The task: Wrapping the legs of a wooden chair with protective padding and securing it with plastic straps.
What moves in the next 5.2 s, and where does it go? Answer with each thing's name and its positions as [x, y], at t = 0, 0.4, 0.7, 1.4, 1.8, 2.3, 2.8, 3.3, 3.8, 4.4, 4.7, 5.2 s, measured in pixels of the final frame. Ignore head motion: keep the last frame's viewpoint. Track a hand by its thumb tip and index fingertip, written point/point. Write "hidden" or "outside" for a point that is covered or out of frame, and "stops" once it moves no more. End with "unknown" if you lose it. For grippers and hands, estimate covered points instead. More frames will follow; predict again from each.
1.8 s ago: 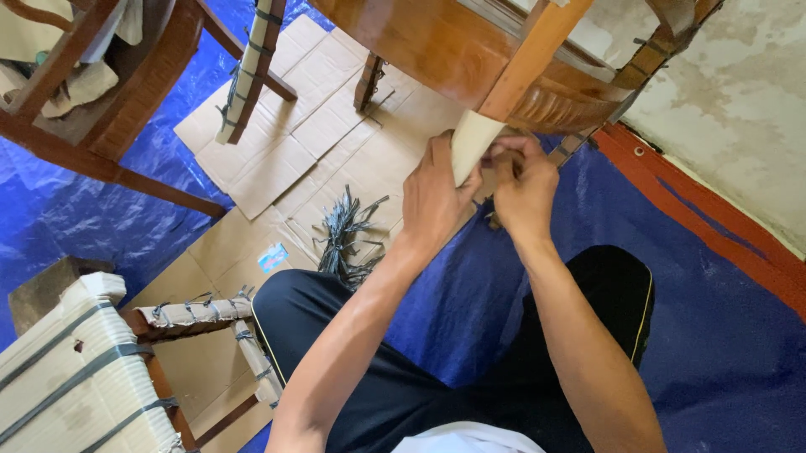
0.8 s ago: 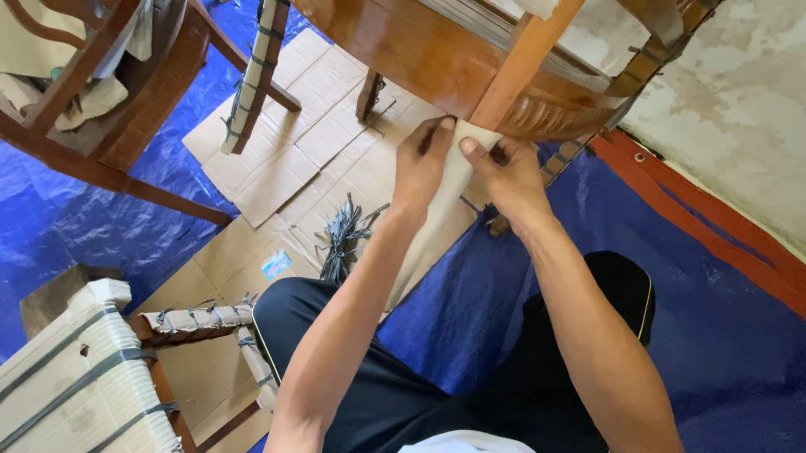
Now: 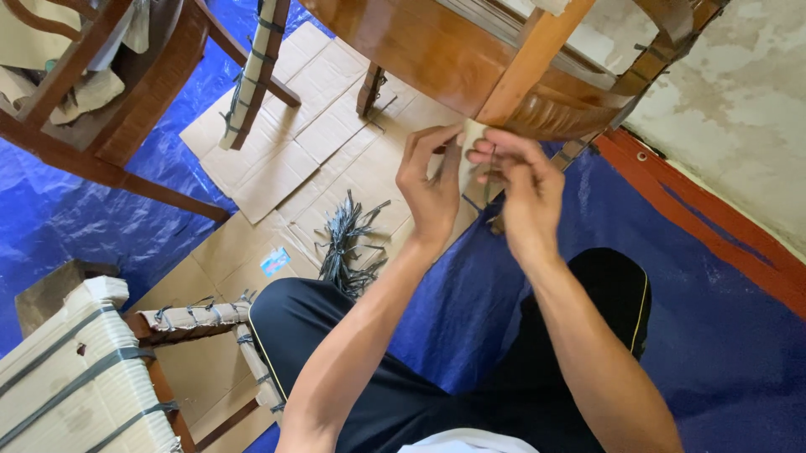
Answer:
dark plastic strap: [484, 151] [461, 157] [468, 144] [462, 149] [464, 151] [467, 149] [466, 148] [470, 148] [463, 142] [470, 153] [465, 145] [463, 141]
left hand: [456, 139]/[455, 125] [459, 147]/[457, 137] [464, 153]/[461, 147] [455, 161]/[459, 145] [457, 162]/[462, 144] [454, 138]/[456, 146] [457, 145]/[459, 147] [463, 144]/[466, 141] [460, 149]/[451, 133] [442, 129]/[441, 135] [442, 138]/[439, 140] [454, 151]/[454, 143]
right hand: [504, 152]/[493, 137] [483, 157]/[479, 145] [479, 149]/[481, 134] [476, 153]/[472, 142] [474, 161]/[471, 151] [472, 161]/[474, 160] [472, 155]/[478, 154] [474, 160]/[474, 158] [471, 158]/[469, 152] [484, 169]/[487, 171] [479, 150]/[480, 148] [467, 143]/[466, 135]

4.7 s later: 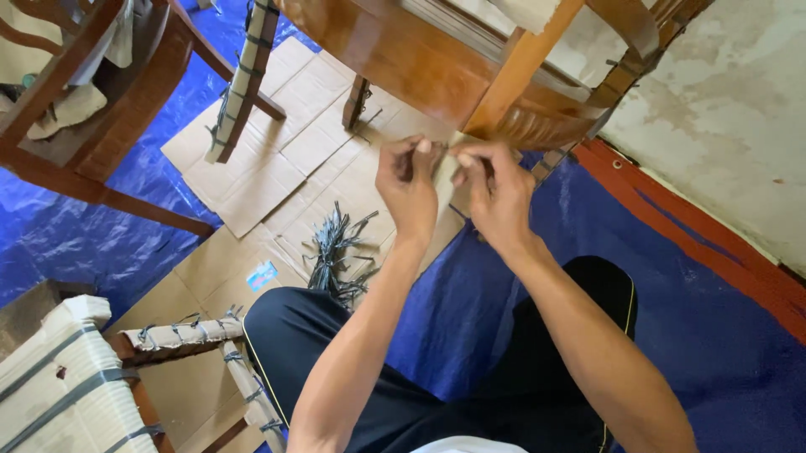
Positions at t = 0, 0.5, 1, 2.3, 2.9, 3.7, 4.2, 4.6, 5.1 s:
left hand: [426, 144]/[423, 146] [440, 157]/[439, 149] [443, 147]/[440, 135] [450, 154]/[447, 142] [444, 154]/[439, 141] [447, 162]/[440, 152] stops
right hand: [464, 155]/[465, 152] [452, 149]/[451, 140] [459, 143]/[463, 142] [459, 148]/[465, 142] [457, 153]/[459, 144] [454, 146]/[461, 148] [453, 147]/[457, 144] [468, 139]/[473, 141] [479, 138]/[479, 147]

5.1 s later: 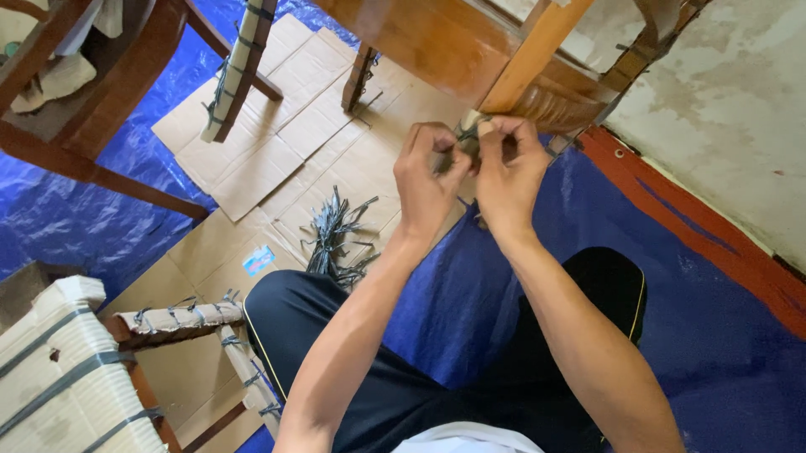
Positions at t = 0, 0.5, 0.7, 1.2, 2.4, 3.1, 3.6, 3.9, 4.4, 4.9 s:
bundle of dark plastic straps: [329, 239] [329, 239] [329, 239] [298, 227] [194, 250] [281, 233] [313, 225] stops
dark plastic strap: [466, 132] [448, 125] stops
dark plastic strap: hidden hidden hidden hidden [365, 204] [529, 246] [409, 156] [408, 144] [443, 183] [426, 175]
left hand: [458, 153]/[448, 143] [362, 154]/[360, 146] [329, 214]/[326, 213] [335, 238]/[329, 235] [320, 269]/[305, 247] [314, 232]/[291, 215] [411, 156]/[423, 161] [387, 129]/[400, 125] [397, 163]/[401, 157] [407, 180]/[409, 168]
right hand: [486, 125]/[486, 135] [467, 181]/[476, 170] [420, 219]/[423, 210] [394, 230]/[394, 219] [366, 192]/[363, 165] [651, 170]/[638, 178] [427, 170]/[424, 161] [463, 176]/[456, 167] [468, 209]/[456, 185] [450, 174]/[445, 160]

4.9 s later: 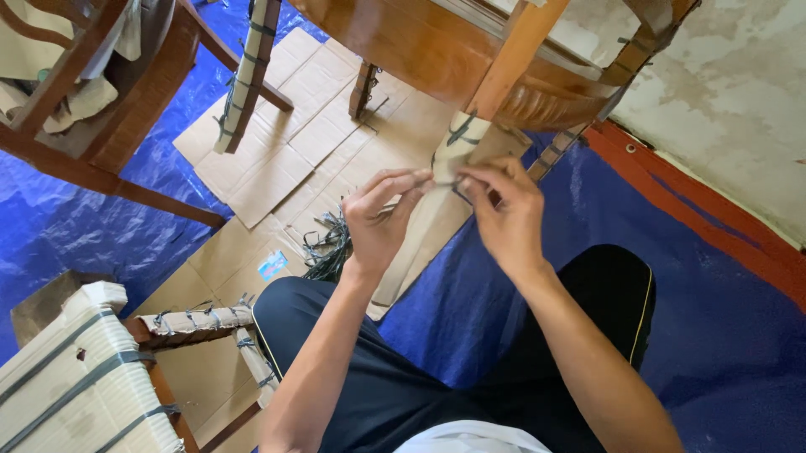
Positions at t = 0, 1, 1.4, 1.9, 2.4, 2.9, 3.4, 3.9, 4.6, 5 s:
dark plastic strap: [443, 181] [440, 168] [446, 186] [446, 166] [451, 170] [447, 163] [441, 163] [447, 156] [448, 155] [441, 162]
left hand: [424, 187]/[426, 175] [429, 175]/[432, 164] [446, 160]/[436, 174] [407, 137]/[408, 137] [410, 136]/[407, 134] [409, 141]/[408, 139] [429, 177]/[426, 171] [433, 171]/[435, 151] [437, 166]/[435, 157] [425, 169]/[400, 153]
right hand: [468, 180]/[462, 166] [453, 188]/[446, 173] [446, 182]/[448, 177] [457, 183]/[465, 182] [474, 194]/[480, 188] [461, 178]/[460, 167] [447, 167]/[448, 156] [447, 160]/[452, 160] [446, 171]/[448, 153] [449, 167]/[452, 165]

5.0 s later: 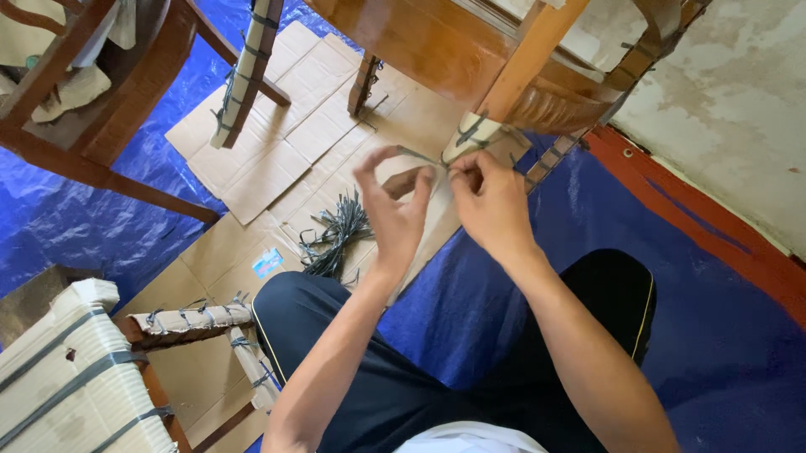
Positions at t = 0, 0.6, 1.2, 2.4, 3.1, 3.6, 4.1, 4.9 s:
bundle of dark plastic straps: [336, 234] [336, 234] [336, 234] [335, 247] [326, 206] [267, 218] [255, 220] [292, 230]
dark plastic strap: [445, 165] [443, 164] [452, 170] [471, 174] stops
dark plastic strap: hidden hidden hidden hidden hidden hidden [336, 215] [525, 201]
left hand: [430, 172]/[405, 155] [438, 184]/[434, 176] [431, 180]/[427, 176] [358, 250]/[356, 244] [356, 210]/[344, 216] [325, 235]/[319, 226] [330, 239]/[324, 225] [335, 239]/[326, 230]
right hand: [454, 170]/[457, 168] [444, 171]/[452, 174] [471, 161]/[481, 159] [411, 248]/[415, 244] [392, 252]/[394, 249] [361, 230]/[355, 217] [348, 203]/[351, 185] [580, 197]/[561, 187]

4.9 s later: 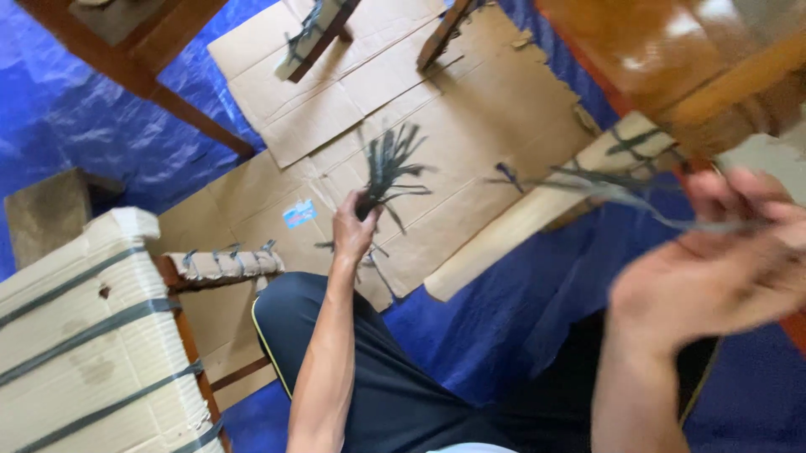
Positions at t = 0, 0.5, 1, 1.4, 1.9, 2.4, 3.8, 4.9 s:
bundle of dark plastic straps: [375, 195] [439, 238] stops
dark plastic strap: [680, 223] [606, 216] [510, 179] [563, 202] [559, 210] [557, 208] [547, 184] [574, 195]
left hand: [382, 207]/[373, 194] [435, 194]/[436, 185] [506, 172]/[513, 170] [488, 162]/[493, 157] [549, 228]/[557, 217] [586, 250]/[595, 237] [524, 176]/[530, 177] [540, 186]/[540, 174]
right hand: [772, 236]/[737, 217] [625, 209]/[628, 208] [531, 196]/[530, 184] [581, 246]/[577, 223] [564, 220]/[562, 208] [571, 236]/[579, 201] [579, 211]/[589, 200] [592, 215]/[604, 215]

